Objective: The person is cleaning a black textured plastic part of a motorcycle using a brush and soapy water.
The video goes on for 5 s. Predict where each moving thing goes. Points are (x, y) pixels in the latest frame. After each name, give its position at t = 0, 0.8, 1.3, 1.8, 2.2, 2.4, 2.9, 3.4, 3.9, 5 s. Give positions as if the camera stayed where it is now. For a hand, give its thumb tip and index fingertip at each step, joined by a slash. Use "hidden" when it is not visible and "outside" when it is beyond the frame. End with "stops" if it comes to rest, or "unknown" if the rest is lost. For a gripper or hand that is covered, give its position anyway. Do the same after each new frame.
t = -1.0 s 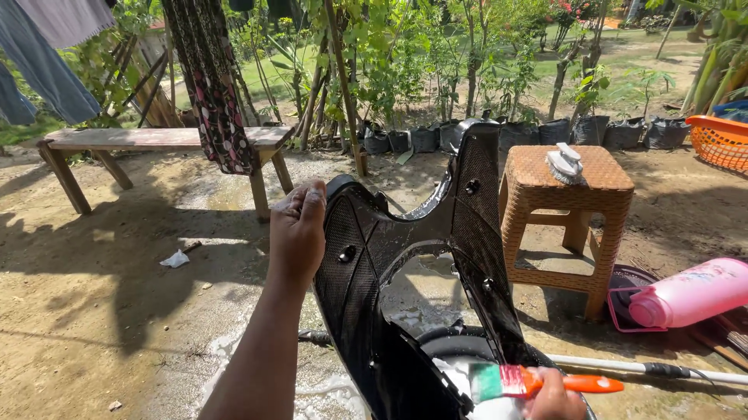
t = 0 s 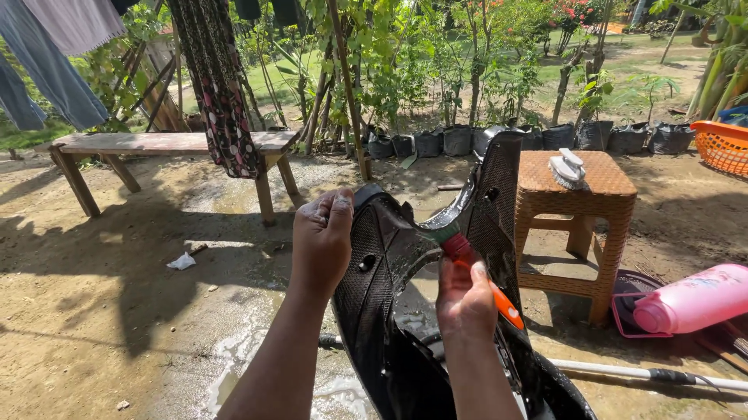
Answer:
black textured plastic motorcycle panel: (418, 246) (430, 233) (407, 249) (419, 234) (416, 237) (419, 235) (418, 246) (423, 239) (418, 251) (417, 245)
orange-handled paintbrush with green bristles: (473, 268) (441, 272) (445, 262) (420, 281) (419, 289) (423, 292) (491, 271) (455, 283) (476, 281) (478, 275)
left hand: (344, 189)/(348, 220) (346, 188)/(350, 219) (351, 186)/(357, 215) (351, 186)/(358, 216) (351, 188)/(359, 214) (353, 187)/(362, 213) (359, 190)/(368, 216) (349, 192)/(354, 226) (352, 195)/(357, 228) (339, 200)/(340, 234)
right hand: (474, 260)/(462, 255) (447, 258)/(444, 254) (426, 257)/(430, 249) (402, 273)/(401, 264) (406, 282)/(405, 275) (413, 290)/(414, 281) (475, 262)/(487, 259) (457, 276)/(453, 272) (466, 275)/(457, 267) (483, 278)/(484, 266)

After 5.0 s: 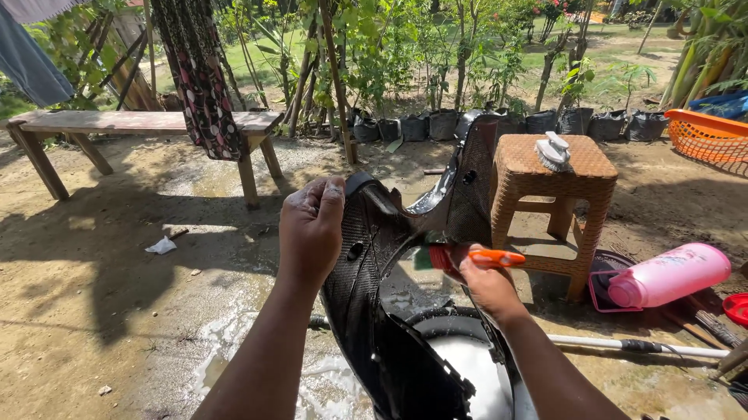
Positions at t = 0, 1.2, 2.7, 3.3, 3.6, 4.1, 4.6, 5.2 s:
black textured plastic motorcycle panel: (413, 225) (409, 220) (398, 222) (399, 221) (395, 227) (400, 223) stops
orange-handled paintbrush with green bristles: (467, 258) (476, 244) (356, 315) (372, 276) (364, 339) (396, 273) (417, 259) (400, 289)
left hand: (333, 179)/(334, 214) (304, 186)/(319, 189) (301, 189)/(330, 210) (304, 190)/(329, 207) (303, 194)/(326, 208) (303, 196)/(330, 206) (300, 199)/(325, 210) (303, 200)/(319, 210)
right hand: (472, 260)/(473, 249) (470, 239)/(463, 227) (355, 322)/(338, 309) (351, 298)/(339, 288) (375, 338)/(353, 329) (385, 278)/(381, 275) (390, 268)/(388, 262) (383, 299)/(384, 297)

